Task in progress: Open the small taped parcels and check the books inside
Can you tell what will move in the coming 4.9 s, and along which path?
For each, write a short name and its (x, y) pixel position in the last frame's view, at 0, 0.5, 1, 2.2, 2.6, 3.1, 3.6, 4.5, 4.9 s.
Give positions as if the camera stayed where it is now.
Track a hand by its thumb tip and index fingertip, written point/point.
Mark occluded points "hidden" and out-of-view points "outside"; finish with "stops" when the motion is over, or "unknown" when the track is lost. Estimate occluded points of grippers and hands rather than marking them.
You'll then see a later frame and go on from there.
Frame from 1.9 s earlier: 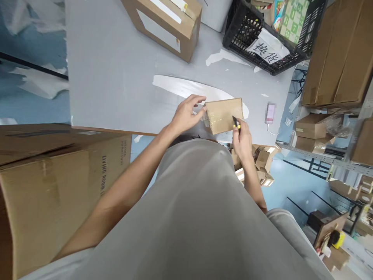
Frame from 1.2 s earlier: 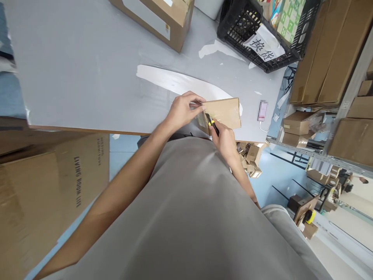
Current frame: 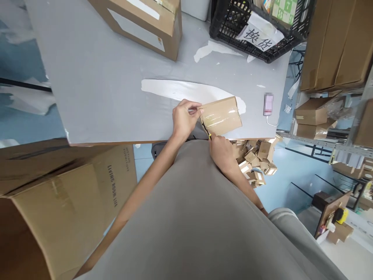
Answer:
small taped cardboard box: (221, 117) (219, 115) (222, 113) (219, 115) (220, 115) (211, 117) (196, 119) (212, 118) (212, 119)
yellow and black utility knife: (208, 133) (247, 121) (244, 126) (239, 124) (240, 132) (241, 121) (238, 120) (239, 123) (235, 112)
left hand: (202, 110)/(202, 106) (205, 112)/(203, 101) (236, 121)/(238, 117) (234, 122)/(236, 117) (235, 123)/(237, 117) (214, 123)/(218, 115) (182, 128)/(179, 115) (189, 125)/(187, 119) (193, 125)/(189, 118)
right hand: (213, 142)/(210, 140) (241, 121)/(240, 124) (242, 124)/(238, 127) (241, 130)/(238, 125) (241, 137)/(239, 132) (241, 124)/(244, 117) (237, 125)/(240, 118) (232, 115)/(235, 122) (231, 113)/(231, 111)

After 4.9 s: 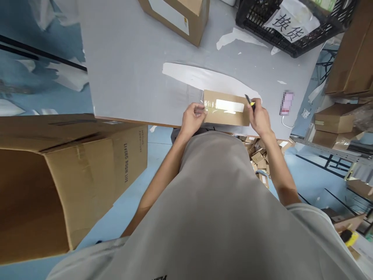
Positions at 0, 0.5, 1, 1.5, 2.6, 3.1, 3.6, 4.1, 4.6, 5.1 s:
small taped cardboard box: (226, 109) (225, 107) (224, 106) (226, 106) (214, 110) (217, 108) (230, 107) (232, 108) stops
yellow and black utility knife: (251, 104) (214, 108) (213, 107) (210, 106) (260, 118) (253, 120) (259, 112) (261, 110) (228, 117) (218, 113)
left hand: (206, 113)/(203, 106) (211, 113)/(207, 99) (211, 113)/(208, 99) (208, 113)/(206, 98) (191, 109)/(186, 95) (192, 106)/(186, 95) (208, 98)/(208, 93) (217, 99)/(215, 89) (218, 98)/(216, 90) (218, 100)/(218, 93)
right hand: (247, 105)/(247, 104) (215, 110)/(217, 110) (213, 109)/(216, 109) (214, 109)/(213, 107) (252, 114)/(253, 123) (243, 111)/(245, 114) (248, 106)/(250, 109) (255, 108)/(255, 110) (225, 119)/(223, 119) (218, 117)/(218, 118)

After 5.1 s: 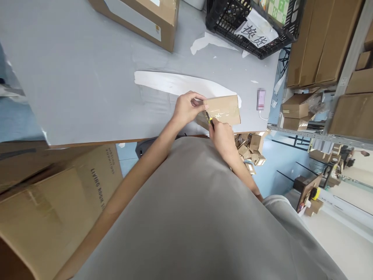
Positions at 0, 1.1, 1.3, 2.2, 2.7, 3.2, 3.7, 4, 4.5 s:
small taped cardboard box: (221, 111) (229, 116) (228, 114) (226, 115) (228, 112) (229, 111) (227, 110) stops
yellow and black utility knife: (210, 120) (224, 134) (226, 136) (250, 122) (254, 120) (255, 116) (250, 113) stops
left hand: (207, 107)/(205, 101) (215, 109)/(211, 107) (215, 106)/(210, 104) (220, 129)/(210, 129) (233, 118)/(228, 111) (244, 115)/(241, 110) (244, 120)/(242, 110) (242, 125)/(242, 111) (241, 124)/(240, 109)

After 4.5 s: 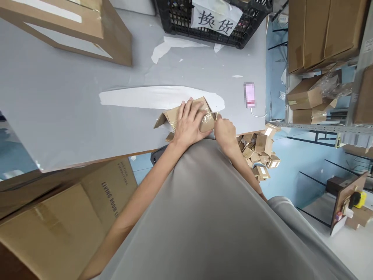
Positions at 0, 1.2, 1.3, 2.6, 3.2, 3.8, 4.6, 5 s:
small taped cardboard box: (188, 117) (187, 121) (187, 120) (172, 125) (171, 130) (172, 128) (184, 130) (184, 128)
yellow and black utility knife: (217, 117) (229, 122) stops
white foam wrapping sheet: hidden hidden hidden hidden (178, 134) (178, 134) (178, 134) (197, 124)
left hand: (213, 129)/(209, 112) (162, 126)/(162, 126) (159, 125)/(161, 125) (167, 134)/(166, 127) (166, 146)/(169, 141) (174, 140)/(177, 133) (178, 133)/(180, 127) (190, 127)/(189, 117)
right hand: (218, 124)/(216, 119) (205, 113)/(206, 109) (206, 112)/(206, 109) (193, 121)/(188, 113) (191, 100)/(187, 90) (182, 116)/(178, 117) (206, 130)/(201, 124) (208, 132)/(203, 126)

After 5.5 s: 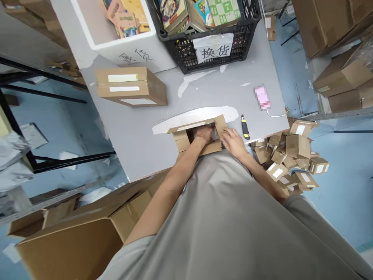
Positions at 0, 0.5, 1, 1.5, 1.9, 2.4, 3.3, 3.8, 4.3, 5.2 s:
small taped cardboard box: (199, 136) (199, 137) (199, 138) (195, 148) stops
white foam wrapping sheet: (211, 132) (208, 132) (195, 136) (187, 130) (177, 144) (176, 134) (81, 154) outside outside (71, 171)
left hand: (210, 139)/(212, 130) (204, 137)/(205, 133) (197, 140)/(198, 138) (180, 137)/(167, 122) (189, 141)/(189, 137) (210, 147)/(206, 131) (155, 158)/(154, 142) (98, 169)/(111, 150) (87, 174)/(98, 173) (108, 175)/(119, 171)
right hand: (222, 139)/(218, 135) (223, 137)/(219, 134) (207, 144)/(208, 132) (207, 123)/(211, 122) (202, 126)/(206, 119) (201, 137)/(201, 129) (167, 136)/(174, 129) (117, 150)/(134, 140) (68, 175)/(107, 156) (131, 144)/(150, 132)

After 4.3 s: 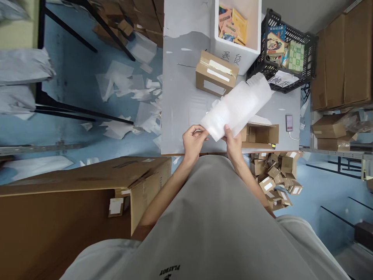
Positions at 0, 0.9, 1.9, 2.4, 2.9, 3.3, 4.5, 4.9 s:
white foam wrapping sheet: (235, 108) (232, 121) (267, 122) (263, 111) (268, 114) (267, 117) (277, 122) (271, 117)
small orange book: hidden (202, 136) (217, 129) stops
left hand: (211, 128)/(204, 131) (205, 136)/(200, 136) (219, 133)/(215, 136) (260, 121)/(250, 113) (256, 120)/(250, 116) (238, 120)/(234, 118) unknown
right hand: (226, 123)/(224, 121) (242, 119)/(244, 116) (278, 118)/(274, 116) (278, 111)/(270, 108) (272, 119)/(264, 117) (290, 118)/(287, 117) (317, 128)/(313, 128) (295, 123)/(297, 116)

